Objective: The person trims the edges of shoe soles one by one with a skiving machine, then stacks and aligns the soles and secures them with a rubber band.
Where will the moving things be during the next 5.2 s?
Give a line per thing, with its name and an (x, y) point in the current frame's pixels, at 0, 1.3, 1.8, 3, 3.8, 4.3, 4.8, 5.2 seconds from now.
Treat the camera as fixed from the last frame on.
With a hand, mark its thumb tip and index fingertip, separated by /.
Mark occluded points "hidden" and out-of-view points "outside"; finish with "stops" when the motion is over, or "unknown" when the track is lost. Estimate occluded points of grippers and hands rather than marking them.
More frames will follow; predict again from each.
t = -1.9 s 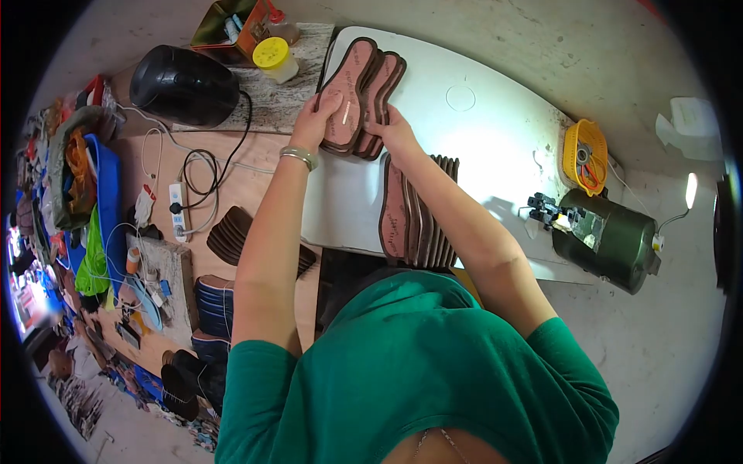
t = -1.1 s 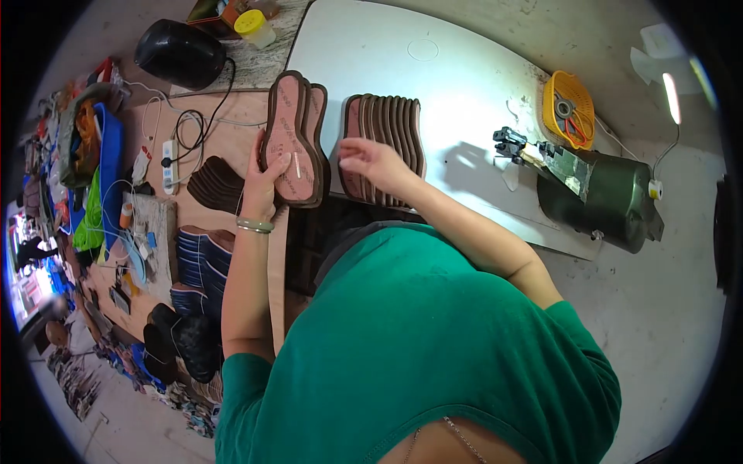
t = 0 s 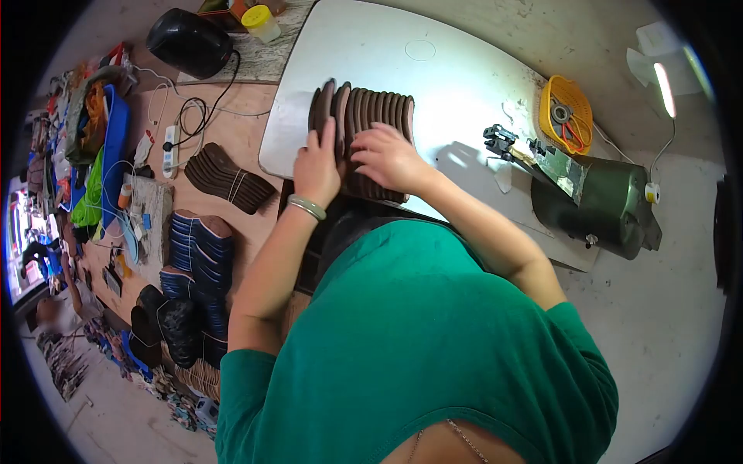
large stack of brown shoe soles: (378, 142) (405, 157) (410, 159) (387, 148) stops
left hand: (340, 159)/(322, 123) (384, 171)/(370, 128) (394, 187)/(390, 156) (373, 131)/(358, 127) (373, 130)/(358, 127) (370, 128)/(356, 125) (349, 122)/(349, 127) (373, 132)/(356, 126)
right hand: (360, 176)/(356, 158) (418, 175)/(442, 133) (422, 183)/(437, 151) (418, 135)/(422, 125) (394, 136)/(433, 107) (381, 138)/(418, 101) unknown

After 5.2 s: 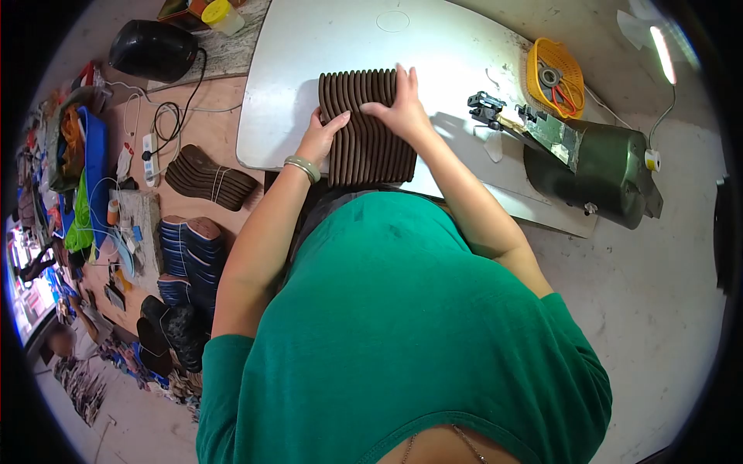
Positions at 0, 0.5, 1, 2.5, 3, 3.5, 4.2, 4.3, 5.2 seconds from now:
large stack of brown shoe soles: (367, 126) (343, 123) (308, 120) (345, 185) (331, 203) (311, 206) (293, 238) (294, 237) (206, 140)
thin white rubber band: (392, 22) (392, 22) (392, 22) (305, 138) (317, 151) (315, 159) (295, 237) (296, 236) (202, 118)
left hand: (347, 112)/(331, 107) (315, 94)/(314, 93) (280, 79)/(293, 86) (309, 158)/(321, 147) (286, 194)/(288, 171) (259, 196)/(265, 173) (250, 238)/(253, 222) (249, 236)/(253, 219) (203, 216)/(193, 204)
right hand: (363, 111)/(398, 69) (375, 114)/(364, 116) (331, 121)/(322, 114) (283, 157)/(285, 158) (342, 175)/(336, 149) (355, 179)/(351, 160) (336, 260)/(320, 242) (338, 261)/(320, 242) (199, 122)/(200, 100)

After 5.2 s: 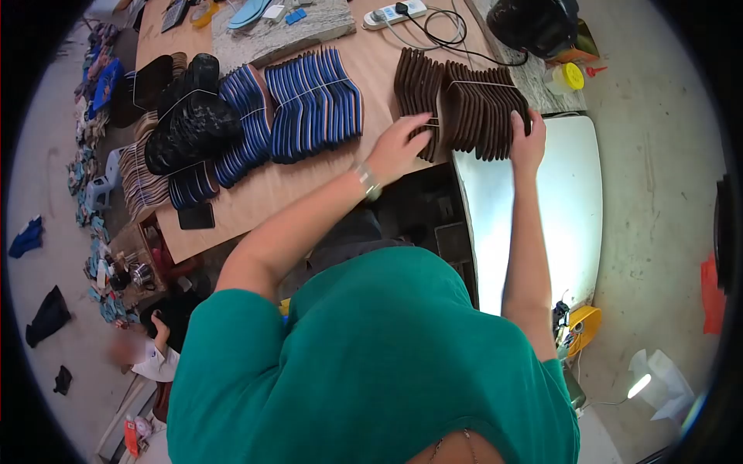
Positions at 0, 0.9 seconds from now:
large stack of brown shoe soles: (485, 111) (465, 101)
left hand: (426, 139)/(427, 117) (269, 136)/(274, 132)
right hand: (517, 114)/(531, 108) (358, 104)/(359, 85)

